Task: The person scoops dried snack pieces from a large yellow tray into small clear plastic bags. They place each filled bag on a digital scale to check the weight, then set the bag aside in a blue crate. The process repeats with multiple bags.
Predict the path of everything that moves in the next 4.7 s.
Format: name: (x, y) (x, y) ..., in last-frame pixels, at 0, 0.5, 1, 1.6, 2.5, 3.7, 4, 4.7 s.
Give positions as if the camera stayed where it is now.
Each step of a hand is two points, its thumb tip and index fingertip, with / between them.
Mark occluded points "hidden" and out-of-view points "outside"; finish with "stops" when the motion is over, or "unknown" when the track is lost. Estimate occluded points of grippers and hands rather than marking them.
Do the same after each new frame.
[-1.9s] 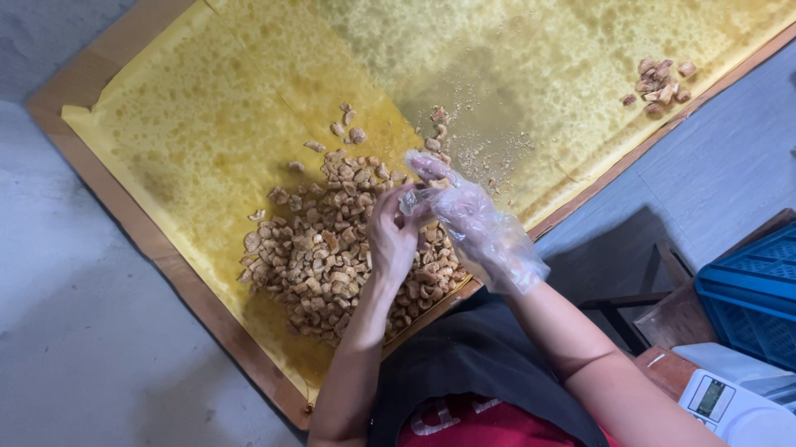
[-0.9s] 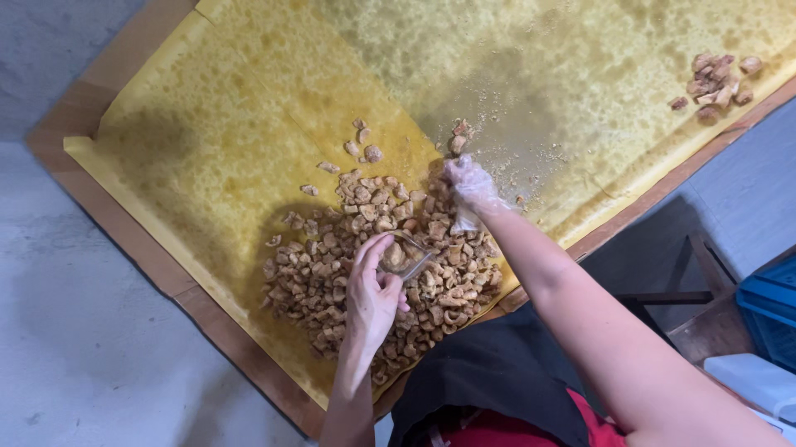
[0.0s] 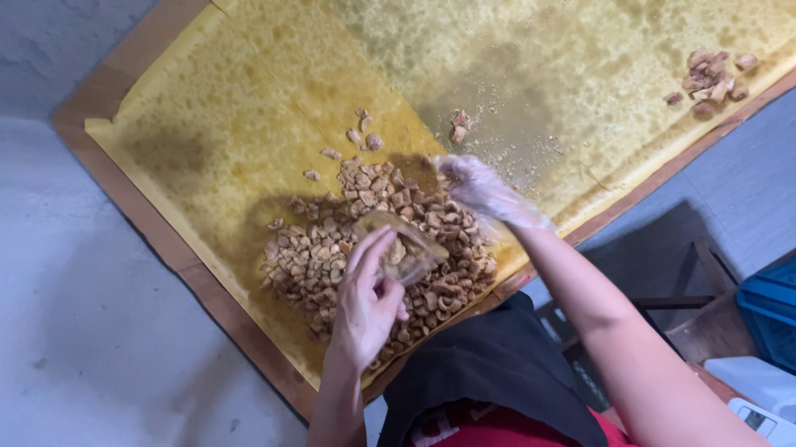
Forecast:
clear plastic bag of snack pieces: (402, 251) (436, 235) (450, 282) outside outside outside outside outside
left hand: (394, 268)/(390, 223) (426, 250)/(423, 211) (432, 279)/(447, 243) outside/(747, 446) outside outside outside outside
right hand: (449, 187)/(429, 173) (469, 229)/(443, 212) (547, 268)/(546, 254) outside outside outside outside outside

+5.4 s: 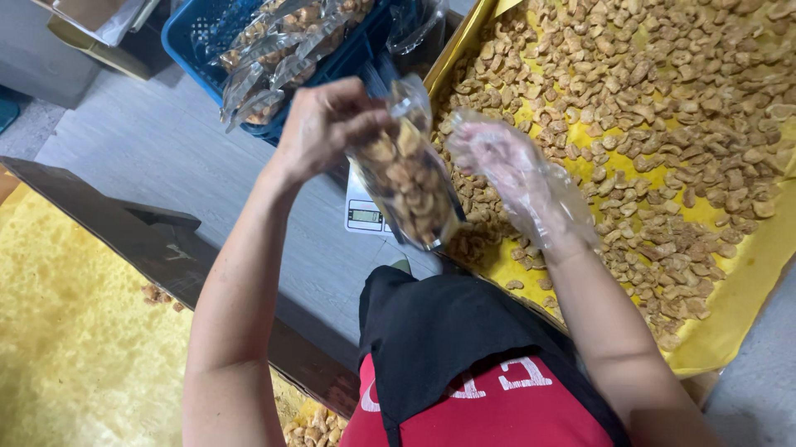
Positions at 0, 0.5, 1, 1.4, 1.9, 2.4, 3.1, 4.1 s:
clear plastic bag of snack pieces: (405, 174) (443, 246) (494, 249) (555, 268) (519, 258) (483, 246) (469, 237) outside
left hand: (379, 114)/(367, 123) (419, 198)/(452, 191) (486, 155)/(498, 141) (566, 242)/(557, 221) (531, 201)/(530, 189) (516, 176)/(511, 171) (427, 189)/(436, 158) outside
right hand: (485, 149)/(467, 134) (477, 217)/(450, 183) (537, 231)/(532, 189) (613, 264)/(596, 210) (549, 204)/(542, 196) (525, 188)/(520, 178) (502, 177)/(497, 176) (527, 119)/(518, 123)

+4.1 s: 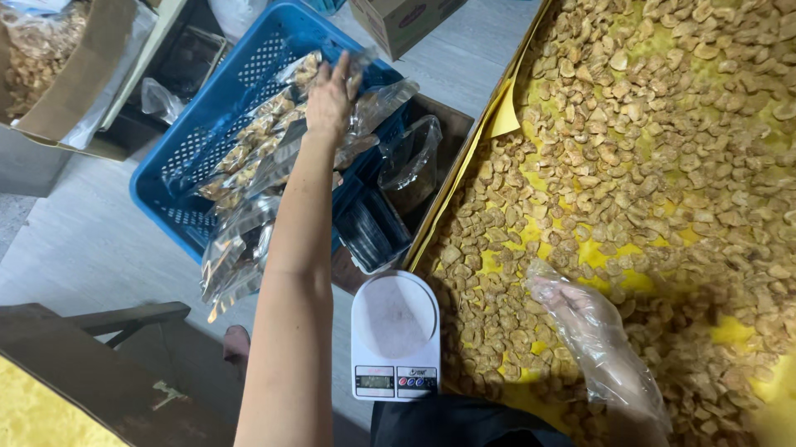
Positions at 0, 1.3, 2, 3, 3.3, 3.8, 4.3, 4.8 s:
clear plastic bag of snack pieces: (348, 77) (326, 93) hidden hidden hidden hidden hidden hidden
empty clear and silver pouch: hidden (352, 251) outside outside outside outside outside outside
left hand: (341, 84)/(341, 52) (336, 244)/(330, 247) outside outside outside outside outside outside
right hand: (544, 288)/(532, 277) (530, 324)/(521, 309) (357, 416)/(335, 395) outside outside outside outside outside

